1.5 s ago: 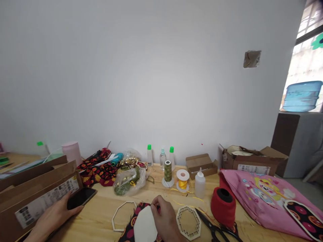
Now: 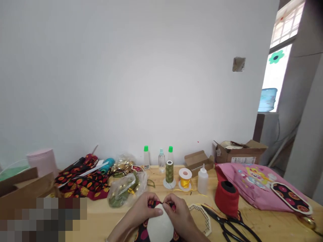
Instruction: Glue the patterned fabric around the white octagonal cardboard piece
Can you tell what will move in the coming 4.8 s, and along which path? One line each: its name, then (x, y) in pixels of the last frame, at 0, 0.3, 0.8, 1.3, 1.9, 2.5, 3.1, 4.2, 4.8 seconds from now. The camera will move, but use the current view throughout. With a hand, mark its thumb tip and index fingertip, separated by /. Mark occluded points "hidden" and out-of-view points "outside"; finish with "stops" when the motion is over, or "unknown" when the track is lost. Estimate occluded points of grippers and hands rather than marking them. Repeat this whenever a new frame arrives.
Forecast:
black fabric piece with red and orange circles: (154, 229) (154, 207) (156, 210) (158, 231) (158, 230) (160, 231) (161, 234) stops
white octagonal cardboard piece: (160, 225) (163, 212) (165, 214) (164, 221) (166, 219) stops
left hand: (164, 211)/(160, 206) (162, 200)/(163, 208) (163, 203)/(167, 202) (163, 197)/(166, 205) (166, 214)/(171, 205) (165, 204)/(166, 206) (165, 206)/(169, 204) (153, 188)/(156, 190) (151, 192)/(151, 198)
right hand: (166, 204)/(163, 206) (170, 198)/(167, 198) (169, 193)/(169, 197) (167, 200)/(168, 196) (169, 195)/(170, 191) (167, 199)/(169, 189) (168, 200)/(170, 190) (166, 202)/(168, 192) (166, 202)/(169, 193)

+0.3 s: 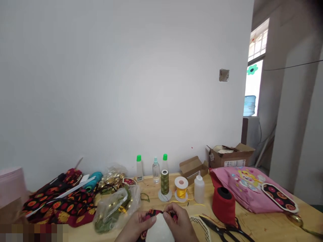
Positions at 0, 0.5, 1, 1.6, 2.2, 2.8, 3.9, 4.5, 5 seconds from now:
black fabric piece with red and orange circles: (149, 227) (152, 230) outside outside outside outside outside outside outside
white octagonal cardboard piece: (160, 232) (162, 233) outside (164, 239) stops
left hand: (158, 217)/(159, 226) (160, 220)/(164, 218) (159, 213)/(162, 222) (164, 234)/(168, 222) (162, 221)/(163, 223) (162, 224)/(166, 220) (148, 204)/(151, 206) (146, 210)/(146, 217) (148, 209)/(154, 207)
right hand: (166, 213)/(163, 214) (166, 208)/(166, 212) (163, 216)/(165, 212) (165, 210)/(167, 205) (163, 215)/(166, 202) (165, 217)/(166, 204) (163, 219)/(165, 207) stops

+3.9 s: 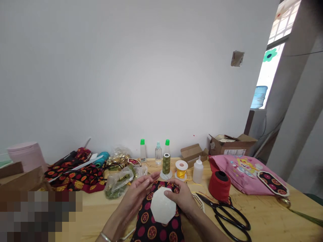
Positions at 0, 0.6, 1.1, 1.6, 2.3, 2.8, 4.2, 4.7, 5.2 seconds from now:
black fabric piece with red and orange circles: (158, 220) (158, 221) (158, 223) (159, 223) (159, 223) (158, 223) (159, 225) (156, 228) (158, 228)
white octagonal cardboard piece: (164, 205) (163, 205) (163, 205) (163, 206) (163, 206) (163, 206) (162, 207) (159, 211) (160, 213)
left hand: (150, 179)/(154, 181) (149, 183)/(149, 189) (151, 183)/(156, 182) (148, 183)/(148, 188) (140, 183)/(140, 189) (143, 182)/(141, 189) (152, 188)/(152, 183) (161, 190)/(160, 191) (163, 191)/(163, 193)
right hand: (164, 192)/(165, 183) (164, 192)/(166, 184) (164, 192)/(166, 184) (163, 192)/(165, 184) (164, 193)/(166, 184) (164, 192)/(165, 183) (163, 194)/(164, 184) (164, 196)/(162, 185) (164, 194)/(160, 196)

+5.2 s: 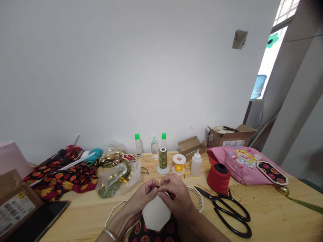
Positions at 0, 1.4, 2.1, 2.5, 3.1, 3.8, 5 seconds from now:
white octagonal cardboard piece: (156, 212) (156, 214) (157, 211) (155, 213) (158, 207) (160, 203) (161, 202)
left hand: (159, 188)/(160, 189) (161, 190)/(161, 191) (160, 188)/(159, 188) (156, 181)/(156, 184) (152, 179)/(154, 177) (161, 199)/(165, 183) (161, 195)/(165, 184)
right hand: (160, 192)/(156, 194) (162, 193)/(158, 196) (168, 176)/(168, 183) (161, 194)/(160, 194) (161, 190)/(164, 185) (165, 179)/(166, 185) (171, 171)/(168, 181)

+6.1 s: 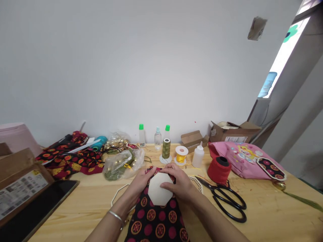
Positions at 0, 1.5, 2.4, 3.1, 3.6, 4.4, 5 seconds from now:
left hand: (158, 167)/(161, 175) (161, 169)/(164, 177) (166, 180)/(170, 178) (164, 189)/(169, 179) stops
right hand: (161, 187)/(158, 172) (163, 178)/(168, 177) (162, 179)/(169, 174) (163, 181)/(170, 181) (163, 182)/(170, 180) (201, 183)/(200, 187) (227, 199)/(220, 191)

